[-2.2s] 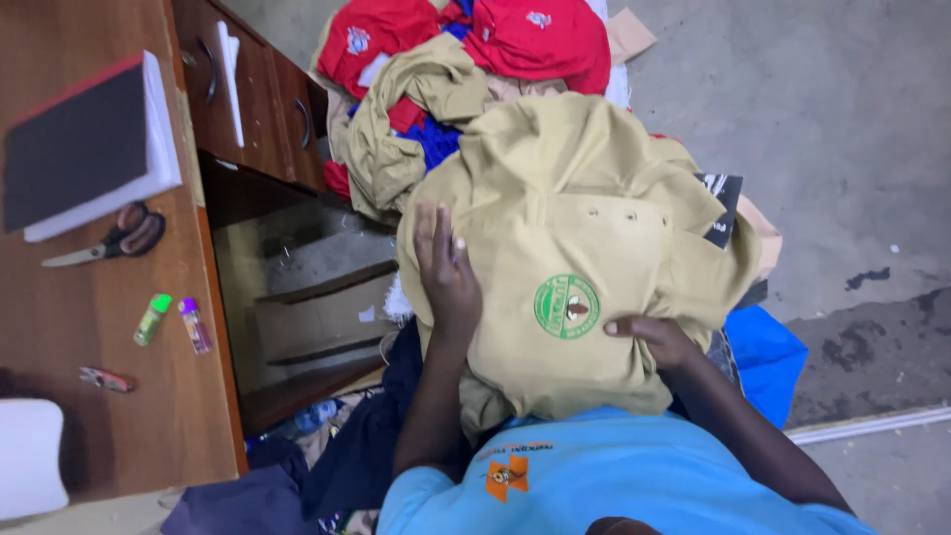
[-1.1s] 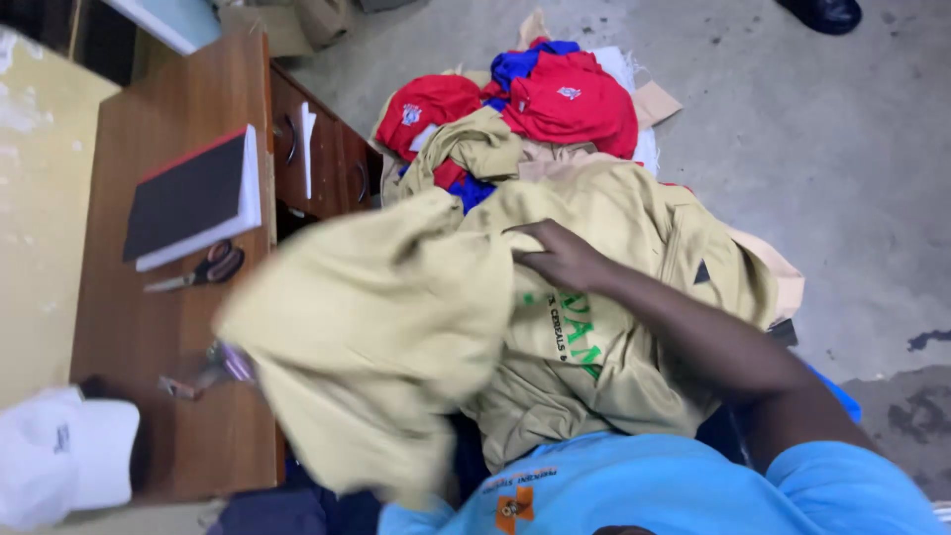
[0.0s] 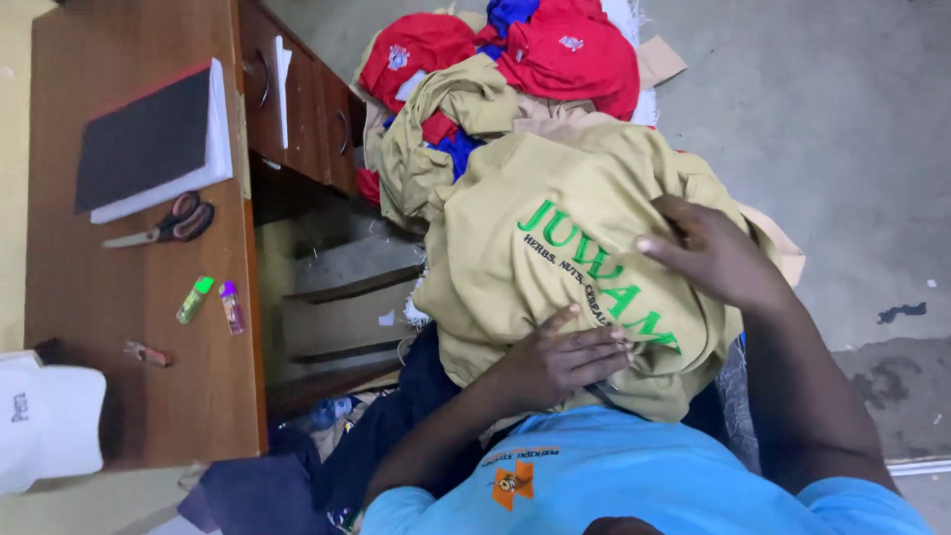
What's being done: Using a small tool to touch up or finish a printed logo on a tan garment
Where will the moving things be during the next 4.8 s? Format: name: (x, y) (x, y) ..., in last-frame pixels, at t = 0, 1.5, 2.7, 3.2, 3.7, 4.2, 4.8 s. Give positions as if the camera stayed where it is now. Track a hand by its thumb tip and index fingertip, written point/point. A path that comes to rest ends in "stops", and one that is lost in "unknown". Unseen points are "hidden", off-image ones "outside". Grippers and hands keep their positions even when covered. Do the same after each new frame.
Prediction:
tan polo shirt with green JUWAMI logo: (582, 265) (585, 262) (598, 251) stops
purple thread snips with dark blades: (632, 349) (594, 380) (605, 335) (605, 333) (603, 334) (597, 337) (595, 335)
left hand: (597, 364)/(631, 357) (606, 378)/(636, 364) (611, 352)/(628, 324) (608, 351)/(628, 324) (607, 352)/(627, 325) (606, 347)/(624, 330) (605, 348)/(621, 322)
right hand: (637, 235)/(641, 215) (632, 328)/(624, 299) (644, 333)/(643, 293) stops

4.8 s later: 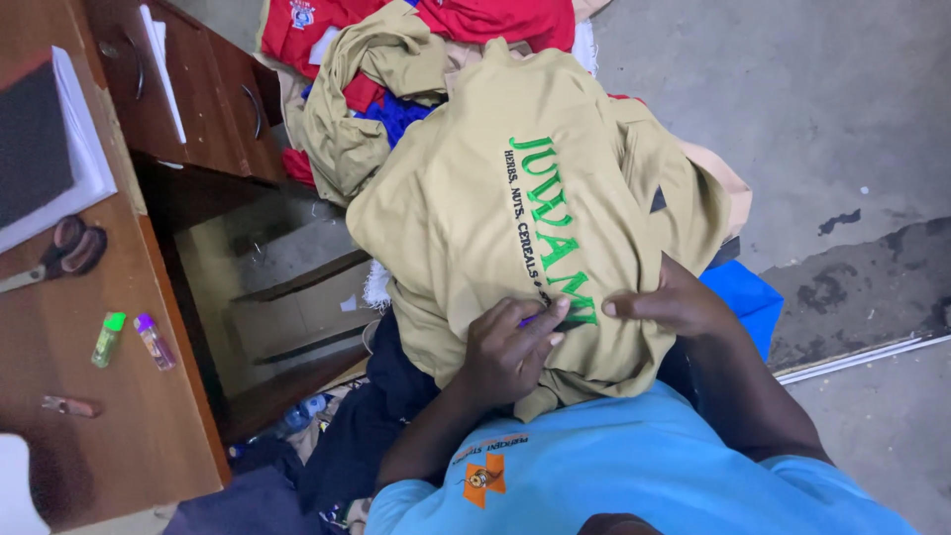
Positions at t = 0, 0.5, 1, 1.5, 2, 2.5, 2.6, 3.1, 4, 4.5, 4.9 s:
purple thread snips with dark blades: (547, 320) (565, 314) (508, 304) (512, 304) (516, 300) (512, 298) (512, 299) (508, 298) (511, 296) (508, 298) (561, 323)
left hand: (560, 332)/(573, 302) (563, 325)/(578, 298) (520, 313)/(524, 281) (522, 313)/(528, 282) (524, 308)/(533, 285) (519, 305)/(529, 286) (518, 304)/(529, 287) (519, 308)/(523, 273) (517, 300)/(525, 277) (515, 303)/(526, 280) (563, 318)/(566, 280)
right hand: (603, 308)/(587, 262) (594, 282)/(576, 254) (587, 279)/(581, 244) (571, 283)/(562, 235) (574, 287)/(564, 242) (569, 292)/(558, 247) (571, 293)/(560, 249) (572, 296)/(564, 251) (574, 298)/(563, 253) (572, 304)/(561, 260) (621, 235)/(579, 243)

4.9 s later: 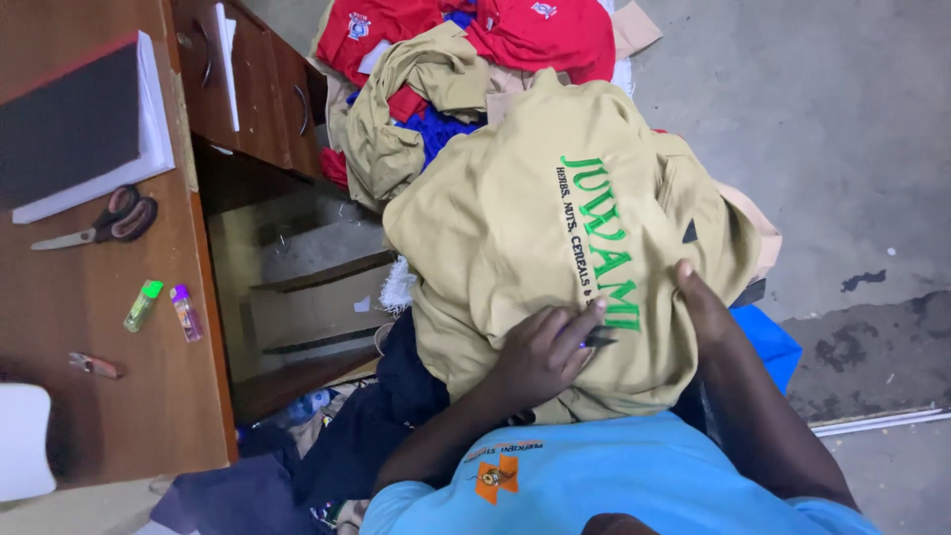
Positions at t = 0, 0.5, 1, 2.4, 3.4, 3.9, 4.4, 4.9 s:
purple thread snips with dark blades: (591, 342) (540, 299) (555, 296) (554, 293) (551, 286) (536, 297) (538, 294) (533, 290)
left hand: (593, 338)/(600, 300) (548, 318)/(548, 273) (563, 308)/(556, 268) (554, 303)/(557, 265) (551, 298)/(553, 267) (539, 304)/(537, 267) (539, 304)/(539, 268) (531, 301)/(535, 271)
right hand: (655, 263)/(611, 267) (592, 295)/(583, 250) (597, 299)/(586, 263) (592, 299)/(580, 258) (591, 305)/(579, 274) (596, 321)/(578, 280) (611, 312)/(586, 275) (609, 318)/(583, 275)

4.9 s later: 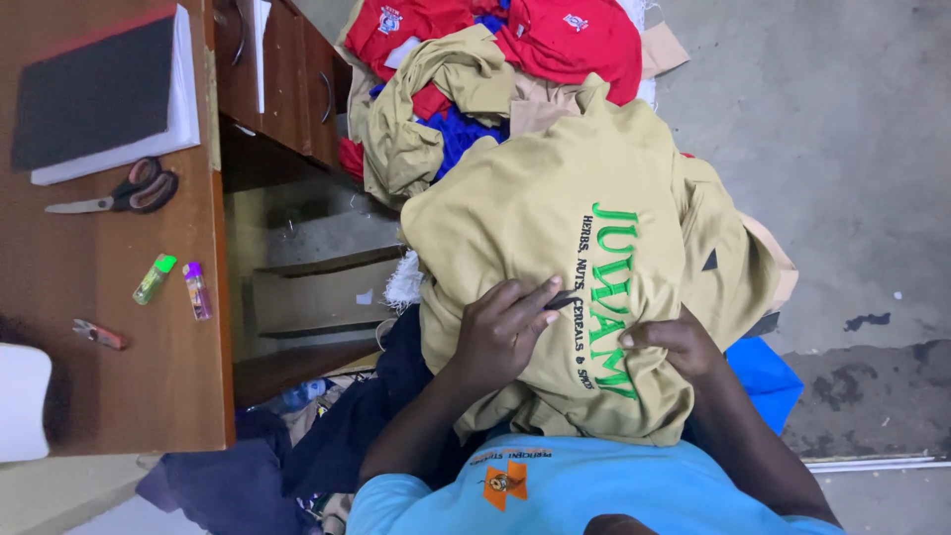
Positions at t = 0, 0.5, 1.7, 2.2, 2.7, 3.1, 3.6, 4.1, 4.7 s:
purple thread snips with dark blades: (559, 303) (560, 307) (570, 320) (572, 321) (571, 323) (572, 323) (569, 320) (575, 318) (629, 328)
left hand: (556, 314)/(562, 285) (563, 318)/(567, 286) (572, 334)/(574, 302) (569, 333)/(574, 303) (569, 337)/(574, 306) (570, 334)/(574, 304) (567, 330)/(572, 307) (572, 326)/(577, 306) (629, 343)/(633, 307)
right hand: (627, 338)/(604, 293) (635, 325)/(614, 292) (624, 332)/(617, 293) (626, 333)/(619, 295) (625, 334)/(618, 294) (625, 338)/(618, 298) (622, 338)/(620, 293) (616, 325)/(616, 292) (667, 295)/(650, 274)

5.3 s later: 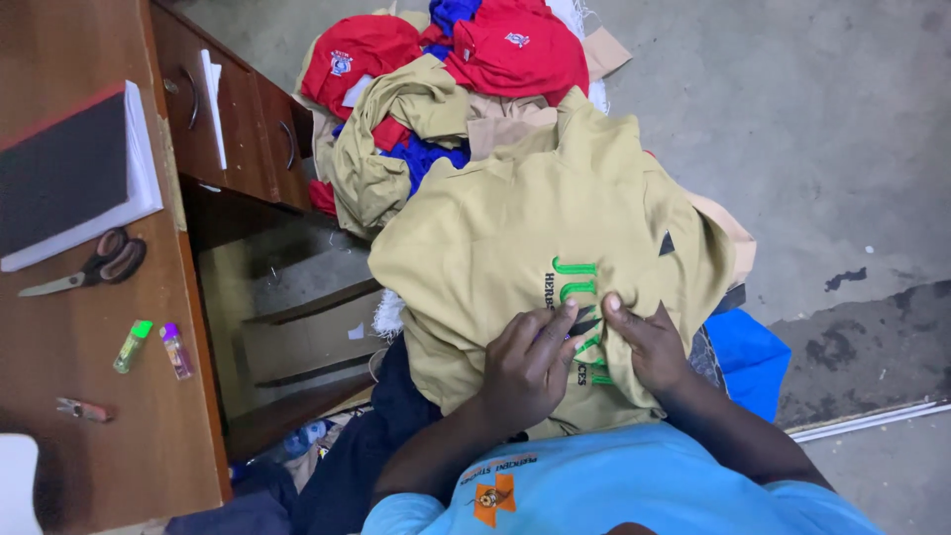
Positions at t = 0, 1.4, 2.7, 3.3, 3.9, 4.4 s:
purple thread snips with dark blades: (580, 322) (585, 327) (577, 294) (574, 289) stops
left hand: (581, 338)/(577, 302) (585, 341)/(579, 308) (573, 303)/(574, 275) (571, 299)/(578, 272) (570, 301)/(577, 277) (566, 299)/(573, 282)
right hand: (611, 289)/(595, 280) (599, 292)/(586, 266) (600, 293)/(599, 270) (596, 295)/(597, 278) (594, 300)/(596, 280) (588, 305)/(591, 284)

